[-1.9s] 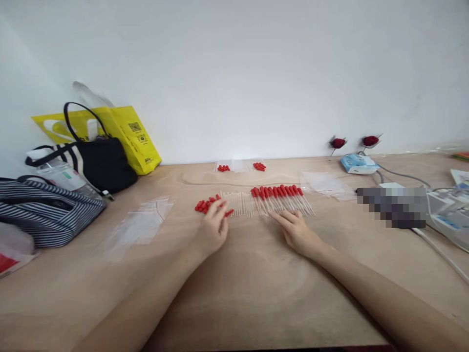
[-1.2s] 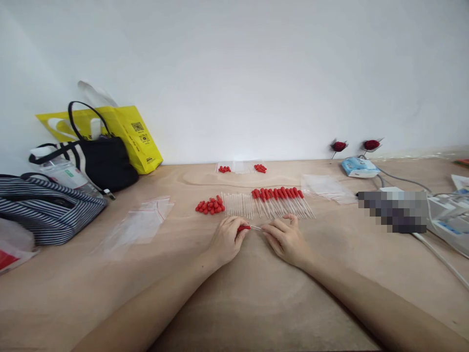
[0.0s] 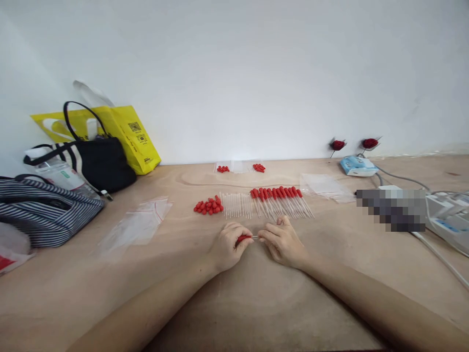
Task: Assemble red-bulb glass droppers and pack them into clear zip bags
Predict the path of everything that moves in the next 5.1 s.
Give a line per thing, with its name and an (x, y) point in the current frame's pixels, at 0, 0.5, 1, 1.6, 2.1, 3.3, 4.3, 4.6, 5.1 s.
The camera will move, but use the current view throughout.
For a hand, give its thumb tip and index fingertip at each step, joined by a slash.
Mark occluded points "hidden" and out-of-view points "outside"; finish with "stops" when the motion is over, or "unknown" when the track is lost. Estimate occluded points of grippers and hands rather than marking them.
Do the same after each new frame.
red rubber bulb: (243, 238) (244, 236) (245, 239) (242, 236) (275, 194) hidden hidden hidden hidden
clear glass dropper tube: (256, 237) (256, 236) (257, 237) (255, 234) (281, 204) hidden hidden hidden hidden
red rubber bulb: hidden hidden hidden hidden hidden hidden (210, 195) (209, 193) (239, 230)
clear glass dropper tube: hidden hidden hidden hidden hidden (249, 205) (260, 228) stops
left hand: (252, 239)/(252, 241) (252, 239)/(252, 241) (253, 241)/(252, 245) (251, 238)/(249, 242) (235, 224)/(234, 213) (197, 207)/(198, 204) (217, 197)/(214, 199) (210, 194)/(212, 189) (242, 234)/(244, 224)
right hand: (263, 237)/(258, 239) (263, 235)/(258, 239) (261, 237)/(259, 242) (261, 235)/(256, 236) (280, 202)/(277, 197) (252, 203)/(255, 205) (272, 227)/(274, 231) stops

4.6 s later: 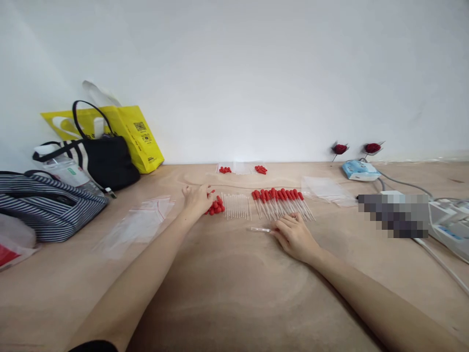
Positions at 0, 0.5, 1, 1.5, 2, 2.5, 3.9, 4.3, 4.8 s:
red rubber bulb: (210, 194) (240, 231) (248, 231) (245, 227) (242, 228) (246, 237) (300, 202) (289, 201) hidden
left hand: (212, 194)/(214, 190) (242, 234)/(245, 225) (247, 232)/(252, 230) (245, 230)/(250, 227) (245, 227)/(246, 229) (248, 238)/(250, 241) (236, 227)/(238, 215) (230, 221)/(229, 218) (219, 195)/(216, 204)
right hand: (273, 230)/(275, 234) (273, 231)/(272, 232) (267, 229)/(264, 231) (267, 232)/(266, 234) (260, 240)/(257, 242) (265, 238)/(259, 241) (294, 203)/(294, 207) (281, 200)/(284, 205) (253, 203)/(256, 204)

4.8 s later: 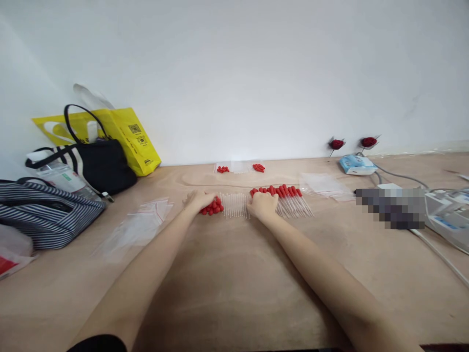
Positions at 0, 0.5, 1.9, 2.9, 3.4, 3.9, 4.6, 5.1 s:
red rubber bulb: (215, 197) hidden (243, 227) (245, 238) (241, 235) (273, 202) (299, 194) hidden
clear glass dropper tube: (248, 205) (248, 205) (253, 229) (253, 237) (254, 234) (281, 210) (303, 203) hidden
right hand: (252, 202)/(255, 203) (254, 201)/(257, 203) (264, 235)/(255, 231) (264, 237)/(254, 239) (260, 235)/(254, 235) (279, 212)/(275, 211) (296, 200)/(298, 199) (247, 203)/(253, 207)

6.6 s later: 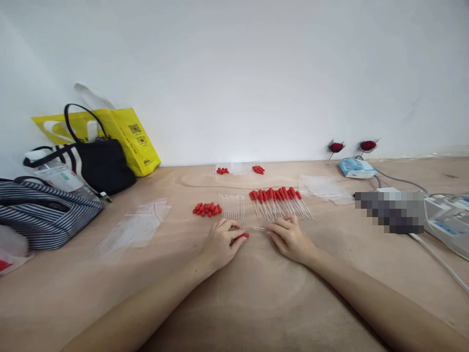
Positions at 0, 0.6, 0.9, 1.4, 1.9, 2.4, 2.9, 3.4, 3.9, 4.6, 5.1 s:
red rubber bulb: (244, 236) (242, 228) (240, 231) (246, 240) (246, 241) (241, 226) (247, 192) stops
clear glass dropper tube: (259, 229) (253, 230) (251, 233) (256, 240) (256, 241) (254, 231) (249, 201) hidden hidden (251, 209) (251, 209)
red rubber bulb: hidden hidden hidden hidden hidden hidden hidden (210, 212) (211, 207) (229, 214) (249, 237)
clear glass dropper tube: hidden hidden hidden hidden hidden hidden hidden hidden (241, 207) (264, 207) (266, 230)
left hand: (246, 237)/(248, 234) (244, 229)/(246, 230) (245, 231)/(246, 234) (249, 241)/(250, 245) (250, 242)/(250, 245) (241, 233)/(241, 219) (215, 215)/(212, 205) (218, 217)/(214, 208) (218, 212)/(220, 208) (226, 218)/(230, 214) (251, 240)/(253, 233)
right hand: (272, 233)/(265, 231) (263, 239)/(256, 236) (261, 241)/(254, 238) (264, 241)/(259, 242) (261, 241)/(257, 244) (262, 232)/(260, 234) (252, 203)/(253, 208) (249, 203)/(251, 202) (243, 206)/(246, 208) (270, 211)/(268, 212) (276, 233)/(272, 234)

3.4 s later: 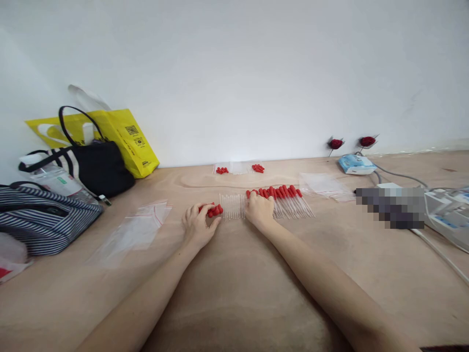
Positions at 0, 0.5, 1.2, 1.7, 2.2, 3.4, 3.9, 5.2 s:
red rubber bulb: (210, 212) (211, 208) (230, 214) (252, 237) (248, 229) (249, 241) (248, 244) (254, 195)
clear glass dropper tube: hidden (241, 206) (265, 206) (268, 229) (261, 229) (260, 240) (260, 244) (257, 204)
left hand: (218, 217)/(215, 208) (218, 213)/(220, 208) (227, 218)/(230, 214) (252, 239)/(254, 232) (250, 231)/(252, 230) (253, 242)/(255, 245) (255, 244)/(256, 248) (225, 215)/(223, 206)
right hand: (249, 202)/(252, 201) (244, 205)/(247, 207) (271, 210)/(269, 211) (277, 231)/(273, 232) (270, 236)/(266, 236) (270, 240)/(264, 243) (266, 242)/(263, 246) (258, 206)/(257, 203)

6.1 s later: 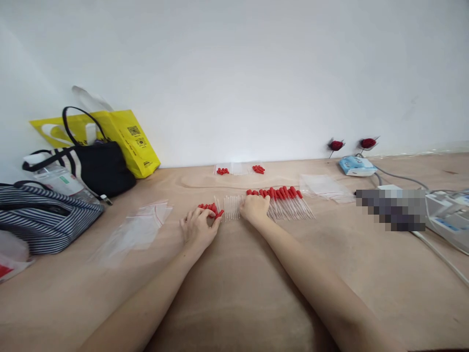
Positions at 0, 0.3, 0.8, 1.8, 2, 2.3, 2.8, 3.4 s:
red rubber bulb: (220, 214) (220, 211) (242, 237) (243, 234) (246, 241) (248, 245) (245, 238) (244, 195)
clear glass dropper tube: (240, 207) (240, 207) (274, 216) (255, 237) (256, 241) (258, 244) (256, 238) (246, 204)
left hand: (219, 218)/(215, 218) (218, 216)/(216, 218) (244, 239)/(246, 231) (248, 234)/(249, 237) (250, 242)/(250, 244) (253, 246)/(253, 248) (250, 240)/(251, 240) (207, 219)/(207, 207)
right hand: (245, 203)/(247, 206) (248, 201)/(247, 203) (285, 223)/(276, 218) (265, 244)/(259, 243) (267, 243)/(261, 245) (266, 242)/(262, 245) (263, 241)/(260, 242) (247, 204)/(247, 202)

